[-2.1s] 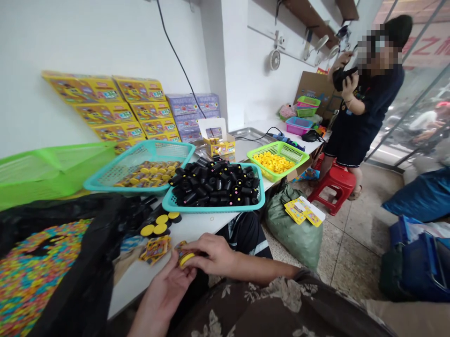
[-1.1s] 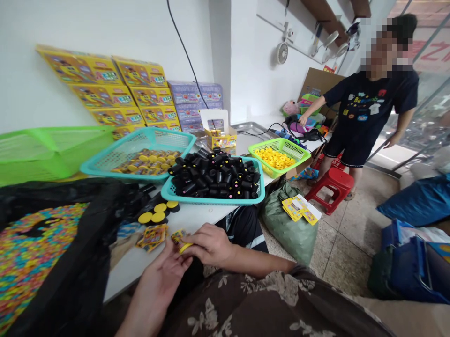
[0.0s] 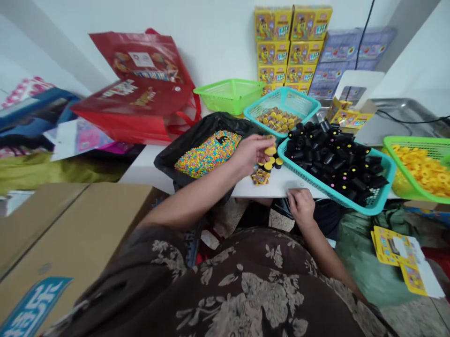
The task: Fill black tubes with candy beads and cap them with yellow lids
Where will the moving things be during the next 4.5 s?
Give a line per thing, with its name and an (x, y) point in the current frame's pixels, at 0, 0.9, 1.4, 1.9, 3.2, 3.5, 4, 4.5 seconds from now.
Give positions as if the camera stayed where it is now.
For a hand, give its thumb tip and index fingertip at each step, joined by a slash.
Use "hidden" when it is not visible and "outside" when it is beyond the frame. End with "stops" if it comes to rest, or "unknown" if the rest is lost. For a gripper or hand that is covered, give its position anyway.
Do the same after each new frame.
black tube with yellow lid: (268, 168) (268, 168) (268, 168) (268, 168) (272, 166) (280, 172) (272, 190) (269, 191)
yellow printed label sleeve: hidden hidden hidden hidden (257, 192) (254, 191) (265, 192) (264, 200)
left hand: (278, 140)/(271, 144) (276, 103)/(270, 105) (281, 129)/(274, 137) (261, 172)/(257, 176) (260, 188)/(254, 193) (260, 187)/(255, 190) (269, 193)/(265, 191) (269, 195)/(266, 194)
right hand: (288, 194)/(286, 192) (285, 197)/(283, 191) (288, 196)/(285, 192) (280, 187)/(281, 190) (268, 168)/(270, 164) (276, 172)/(284, 171) (271, 183)/(280, 184) (265, 188)/(277, 187)

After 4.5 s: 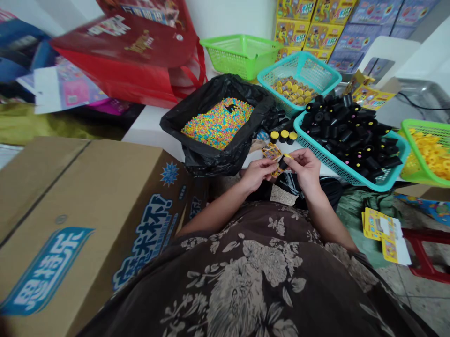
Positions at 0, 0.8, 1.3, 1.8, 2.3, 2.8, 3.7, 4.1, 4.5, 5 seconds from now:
black tube with yellow lid: (284, 162) (283, 165) (284, 167) (282, 168) (283, 171) (289, 168) (285, 167) stops
yellow printed label sleeve: (277, 171) (281, 172) (281, 170) (278, 172) (281, 174) (283, 171) (283, 165) (284, 161) stops
left hand: (283, 166)/(278, 167) (290, 171)/(281, 164) (287, 169)/(281, 162) (284, 164)/(278, 160) (285, 162)/(282, 160) (288, 161)/(286, 164) (284, 156)/(283, 160) (283, 156)/(283, 156) (285, 156)/(284, 158) (285, 156)/(284, 163)
right hand: (282, 158)/(291, 159) (286, 160)/(285, 161) (276, 175)/(279, 161) (278, 173)/(280, 162) (285, 169)/(285, 164) (285, 172)/(289, 164) (283, 172)/(282, 162) (282, 172)/(286, 159) (284, 169)/(283, 159) (284, 171)/(281, 167)

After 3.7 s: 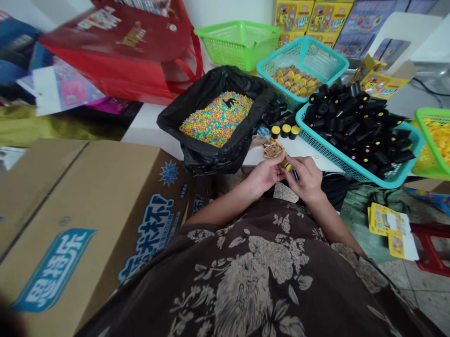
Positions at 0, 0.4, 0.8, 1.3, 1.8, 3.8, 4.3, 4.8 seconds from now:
left hand: (285, 152)/(285, 156) (285, 152)/(284, 152) (286, 152)/(285, 154) (287, 152)/(285, 159) (285, 153)/(286, 158) (283, 162)/(290, 157) (282, 163)/(291, 163) (244, 146)/(269, 150)

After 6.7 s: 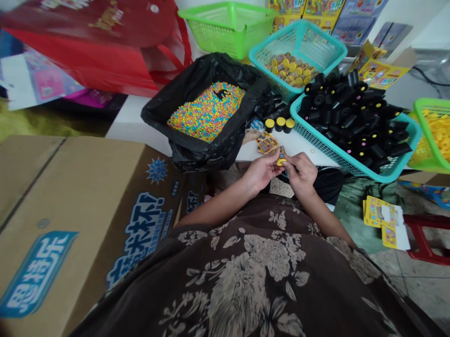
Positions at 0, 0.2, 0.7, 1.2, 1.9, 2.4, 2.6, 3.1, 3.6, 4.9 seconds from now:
left hand: (280, 149)/(280, 153) (281, 151)/(281, 153) (284, 150)/(282, 155) (282, 150)/(281, 153) (283, 149)/(281, 153) (284, 147)/(283, 156) (286, 150)/(286, 158) (282, 148)/(283, 154) (285, 149)/(282, 154) (290, 150)/(285, 158)

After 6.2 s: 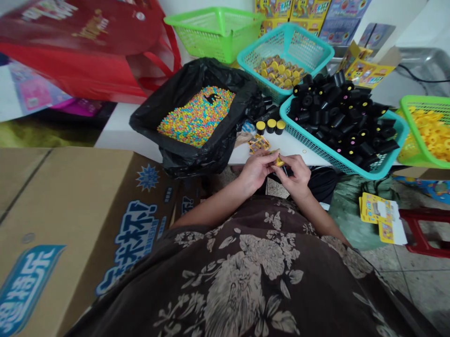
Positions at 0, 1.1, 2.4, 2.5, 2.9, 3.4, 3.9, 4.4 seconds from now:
black tube with yellow lid: (278, 160) (267, 96) hidden hidden hidden hidden hidden hidden
yellow printed label sleeve: (278, 156) (265, 92) hidden hidden hidden hidden hidden hidden
left hand: (280, 152)/(274, 153) (274, 83)/(267, 87) (288, 61)/(280, 75) unknown
right hand: (273, 167)/(277, 157) (283, 159)/(281, 159) (283, 161)/(279, 160) (284, 161)/(280, 160) (286, 159)/(282, 160) (275, 149)/(274, 152) (267, 142)/(274, 136) (261, 142)/(265, 139)

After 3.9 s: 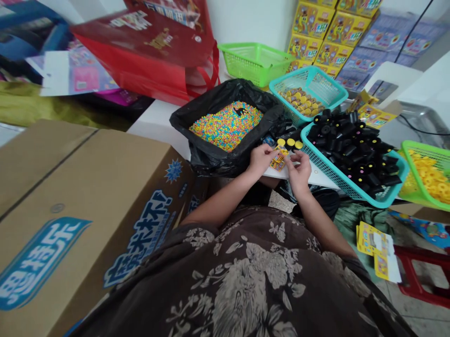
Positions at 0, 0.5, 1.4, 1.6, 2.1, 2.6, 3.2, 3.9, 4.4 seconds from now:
black tube with yellow lid: (281, 144) (281, 144) (281, 144) (281, 151) (281, 174) (285, 175) (289, 176) (284, 173) (284, 174)
yellow printed label sleeve: (281, 155) (277, 156) (269, 162) (267, 164) (272, 168) (277, 173) (279, 179) (279, 179) (278, 182)
left hand: (279, 151)/(273, 156) (273, 153)/(269, 162) (275, 161)/(267, 167) (275, 164)/(266, 168) (274, 165)/(272, 169) (278, 173)/(277, 178) (284, 182)/(277, 179) (285, 182)/(280, 177) (287, 181)/(280, 178)
right hand: (285, 157)/(291, 153) (278, 156)/(281, 154) (276, 149)/(279, 150) (277, 144)/(279, 138) (277, 166)/(280, 161) (277, 182)/(282, 178) (287, 167)/(291, 167) (277, 169)/(286, 169) (284, 172)/(284, 170)

